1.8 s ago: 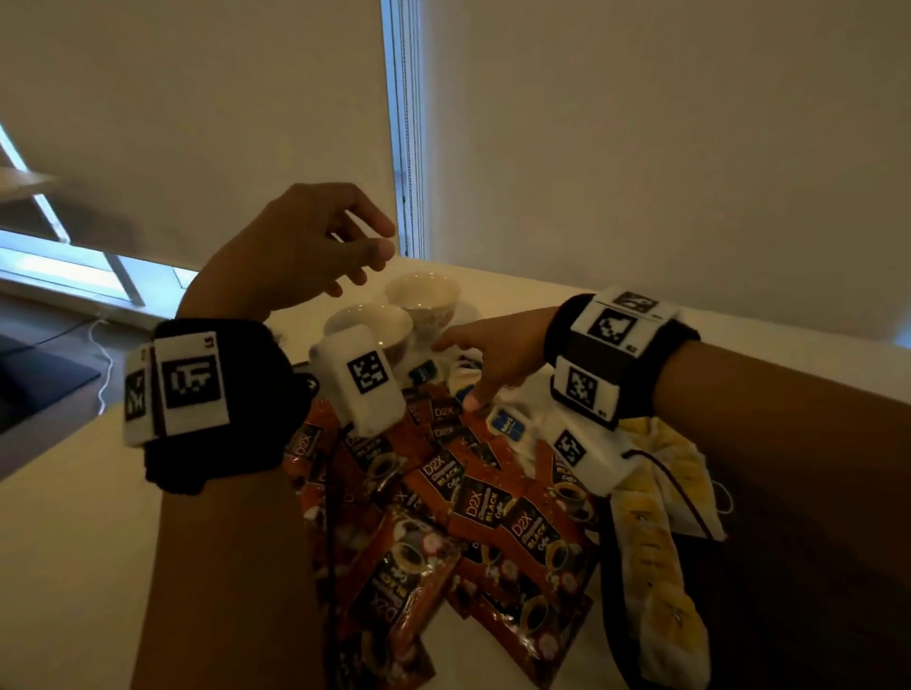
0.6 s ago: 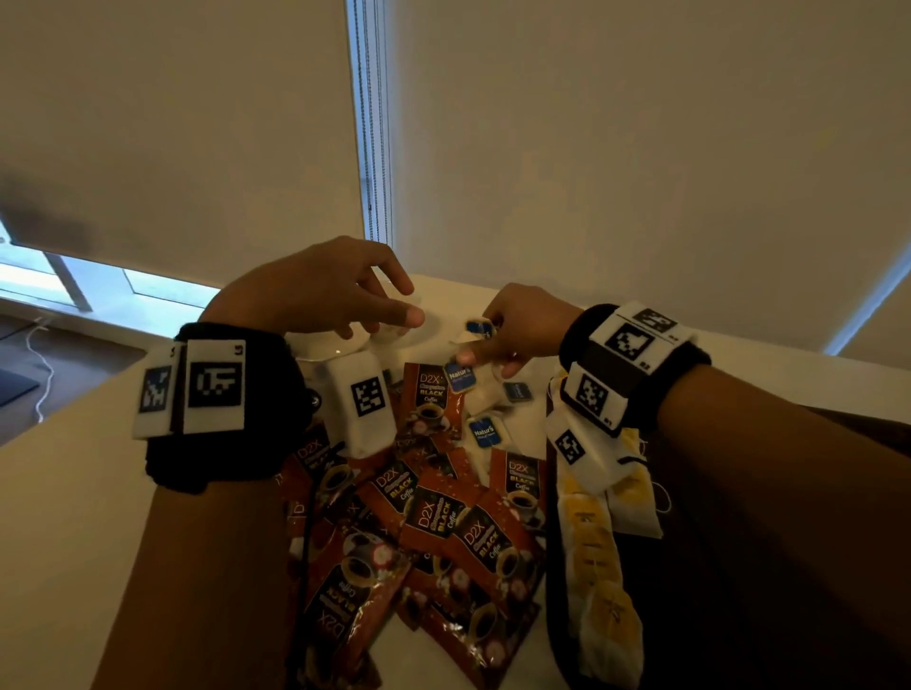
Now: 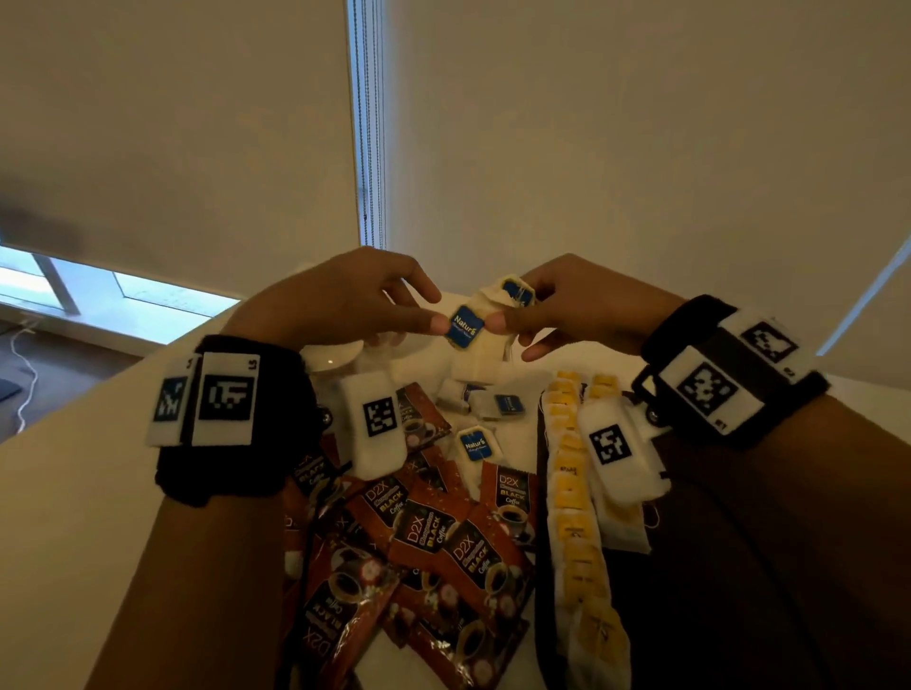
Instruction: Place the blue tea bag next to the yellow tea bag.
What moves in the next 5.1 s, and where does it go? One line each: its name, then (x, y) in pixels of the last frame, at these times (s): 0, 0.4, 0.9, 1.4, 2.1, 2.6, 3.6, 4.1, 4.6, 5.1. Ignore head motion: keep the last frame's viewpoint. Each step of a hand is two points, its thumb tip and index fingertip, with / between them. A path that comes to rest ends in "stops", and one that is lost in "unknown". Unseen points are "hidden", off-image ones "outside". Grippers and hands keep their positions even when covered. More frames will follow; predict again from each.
white tea bag with blue tag: (478, 346) (587, 365) (741, 395) (710, 325) (720, 369) (831, 347) (798, 415) (796, 361) (711, 443) (742, 387)
left hand: (453, 321)/(446, 300) (600, 344)/(593, 337) (740, 376)/(734, 366) (686, 296)/(672, 302) (685, 330)/(683, 335) (732, 287)/(713, 297) (815, 200)/(785, 198) (687, 457)/(681, 460) (689, 346)/(672, 364) (733, 360)/(752, 344)
right hand: (488, 322)/(485, 321) (647, 298)/(582, 319) (722, 329)/(706, 333) (836, 302)/(817, 317) (750, 319)/(744, 341) (819, 310)/(818, 331) (745, 373)/(737, 407) (801, 328)/(786, 369) (703, 412)/(719, 454) (748, 347)/(713, 392)

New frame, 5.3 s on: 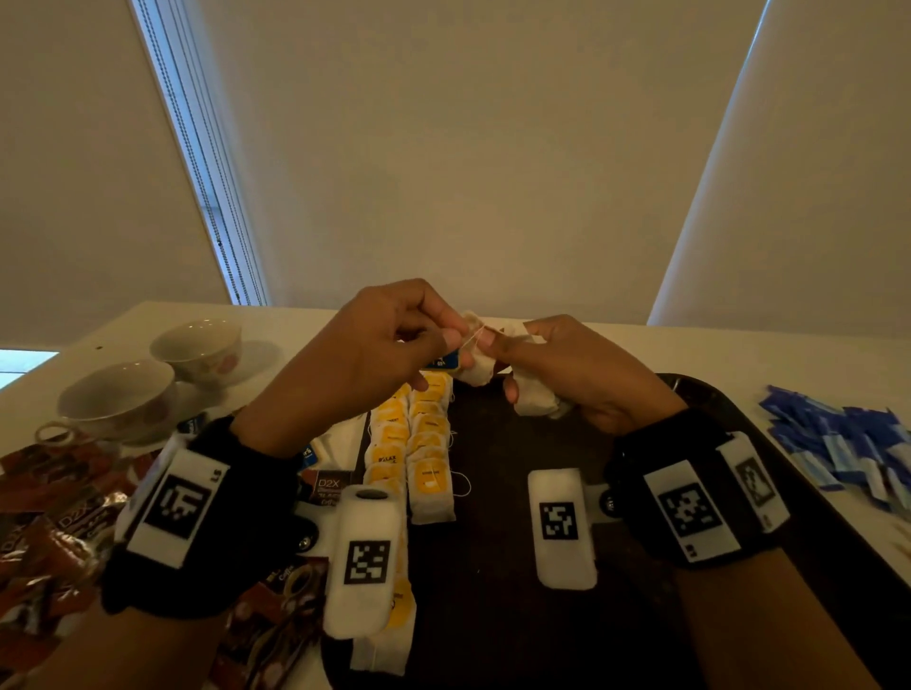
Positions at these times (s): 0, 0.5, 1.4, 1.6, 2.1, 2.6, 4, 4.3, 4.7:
white tea bag with blue tag: (475, 356) (464, 360) (467, 352) (467, 338) (469, 335) (468, 340) (434, 520) stops
left hand: (457, 330)/(464, 331) (446, 337)/(447, 335) (460, 337)/(459, 340) (454, 323)/(454, 325) (453, 313)/(456, 321) (455, 317)/(459, 319) (335, 248)/(339, 246) (344, 258)/(349, 254) (371, 288)/(378, 287)
right hand: (474, 322)/(472, 360) (466, 331)/(463, 342) (457, 349)/(455, 365) (462, 342)/(460, 341) (478, 340)/(471, 349) (480, 333)/(476, 348) (434, 497)/(441, 496) (431, 487)/(453, 494) (433, 405)/(437, 443)

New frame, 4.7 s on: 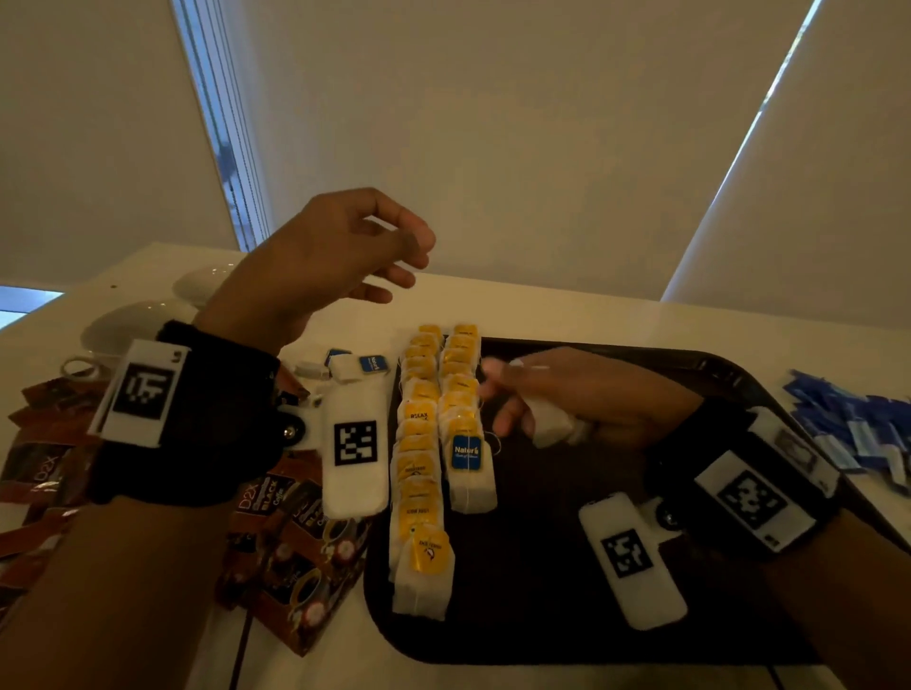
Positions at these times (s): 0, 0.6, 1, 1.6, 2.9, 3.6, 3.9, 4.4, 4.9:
plain white tea bag: hidden (576, 361) (588, 328) (558, 307) (551, 326) (535, 370) (482, 475) (472, 492) (472, 490)
left hand: (428, 234)/(434, 235) (559, 345)/(555, 345) (528, 316)/(535, 307) (534, 278)/(524, 263) (537, 294)/(545, 278) (515, 307)/(525, 275) (430, 220)/(452, 191) (434, 207)/(449, 184) (446, 218)/(460, 210)
right hand: (482, 362)/(476, 401) (562, 264)/(521, 359) (575, 268)/(535, 328) (542, 312)/(541, 311) (547, 314)/(556, 305) (534, 337)/(531, 341) (482, 442)/(482, 438) (475, 463)/(473, 453) (480, 463)/(470, 457)

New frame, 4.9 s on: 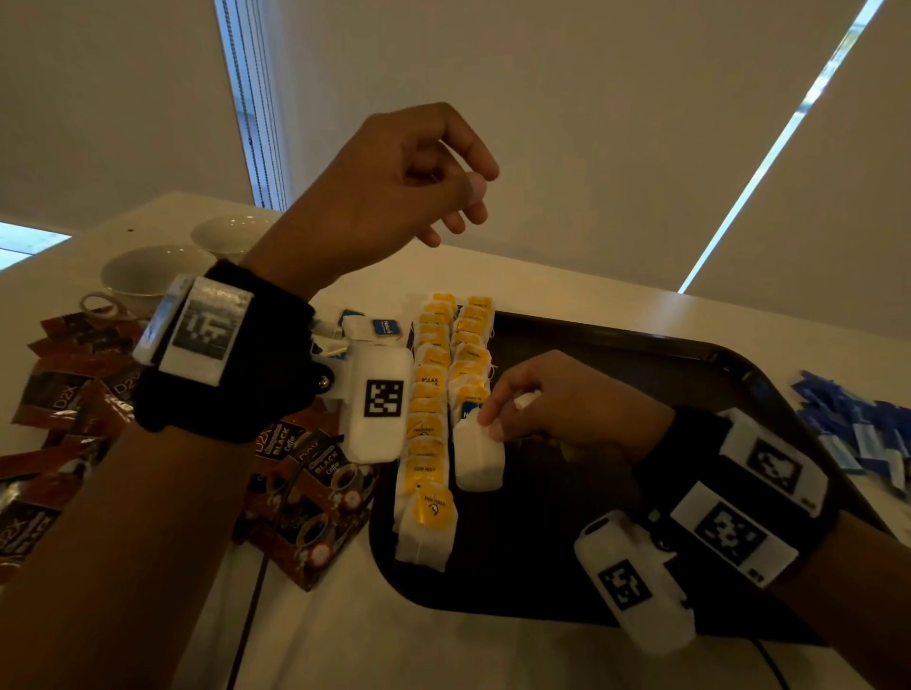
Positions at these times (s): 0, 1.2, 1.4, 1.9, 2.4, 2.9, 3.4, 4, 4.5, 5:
white tea bag with blue tag: hidden (626, 336) (596, 434) (633, 398) (468, 312) (576, 354) (627, 276) (585, 333) (571, 353) (602, 297)
white tea bag with blue tag: hidden hidden (613, 349) (635, 343) (585, 342) (618, 338) (648, 336) (664, 361) hidden hidden
left hand: (478, 176)/(493, 169) (560, 242)/(549, 257) (547, 203)/(542, 223) (500, 102)/(521, 108) (544, 111)/(563, 122) (486, 84)/(508, 69) (548, 260)/(568, 279) (520, 271)/(514, 300) (602, 262)/(616, 311) (625, 250)/(661, 247)
right hand: (486, 429)/(478, 422) (595, 238)/(545, 281) (579, 251)/(541, 292) (597, 251)/(557, 297) (515, 346)/(505, 289) (543, 312)/(533, 295) (627, 246)/(595, 255) (605, 282)/(560, 330) (554, 311)/(553, 351) (605, 260)/(586, 268)

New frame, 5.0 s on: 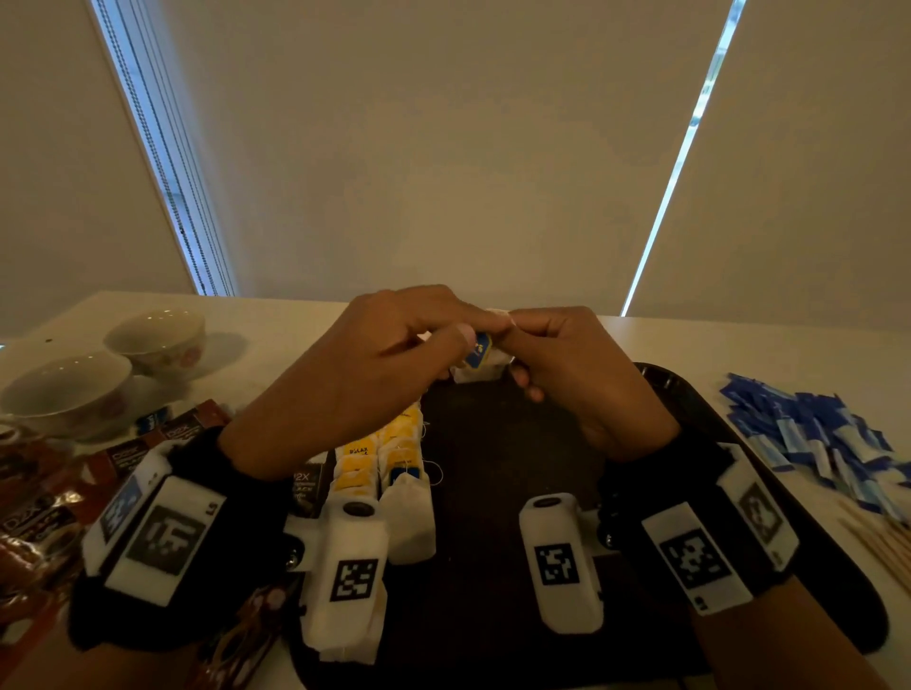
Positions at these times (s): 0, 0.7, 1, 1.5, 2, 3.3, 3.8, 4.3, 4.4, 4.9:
white tea bag with blue tag: (481, 356) (472, 352) (471, 357) (456, 388) (452, 377) (448, 400) (458, 372) (443, 359) (443, 365) (399, 552)
white tea bag with blue tag: hidden (546, 393) (533, 388) (523, 398) (519, 401) (520, 418) (525, 409) (532, 389) hidden hidden
left hand: (475, 318)/(520, 305) (458, 323)/(458, 319) (462, 334)/(456, 330) (460, 358)/(457, 355) (456, 329)/(455, 331) (452, 363)/(454, 363) (458, 335)/(456, 332) (444, 319)/(431, 307) (448, 328)/(430, 307) (387, 256)/(375, 243)
right hand: (487, 317)/(468, 329) (477, 314)/(460, 343) (472, 314)/(457, 349) (462, 348)/(448, 368) (452, 355)/(443, 370) (442, 389)/(423, 387) (452, 368)/(431, 366) (458, 329)/(448, 340) (455, 332)/(451, 338) (412, 519)/(422, 513)

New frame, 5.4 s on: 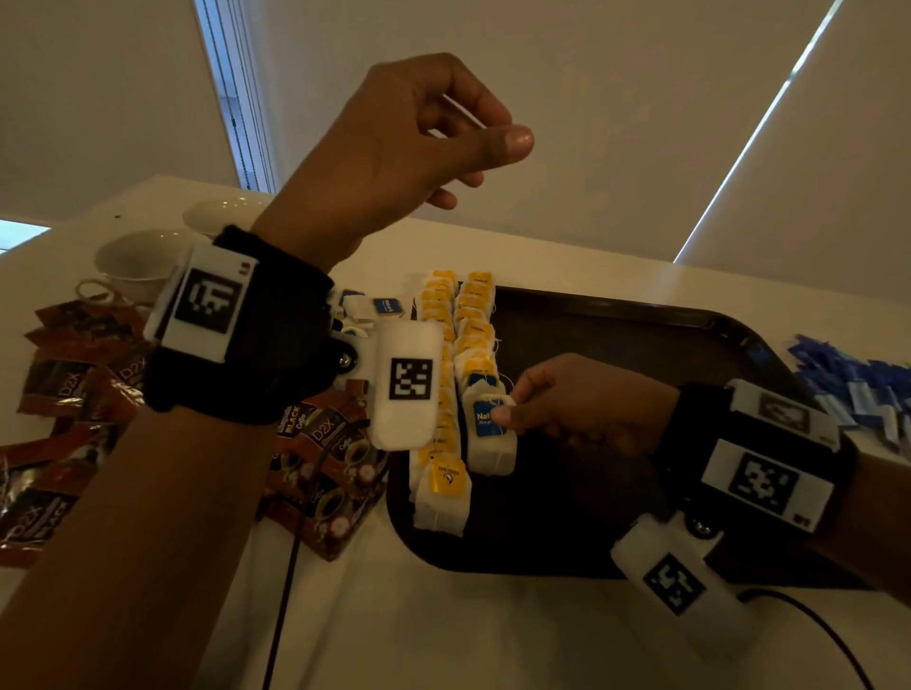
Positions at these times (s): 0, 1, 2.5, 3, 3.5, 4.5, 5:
white tea bag with blue tag: hidden (594, 344) (518, 460) (499, 459) (492, 461) stops
white tea bag with blue tag: hidden hidden hidden hidden hidden (350, 296) (357, 251)
left hand: (533, 119)/(510, 112) (611, 305)/(589, 322) (527, 158)/(526, 160) (494, 134)/(496, 135) (436, 124)/(437, 126) (340, 307)/(340, 291) (360, 256)/(352, 256)
right hand: (490, 415)/(506, 417) (662, 208)/(544, 218) (525, 447)/(520, 442) (504, 450)/(515, 449) (533, 342)/(542, 346) (794, 230)/(764, 234) unknown

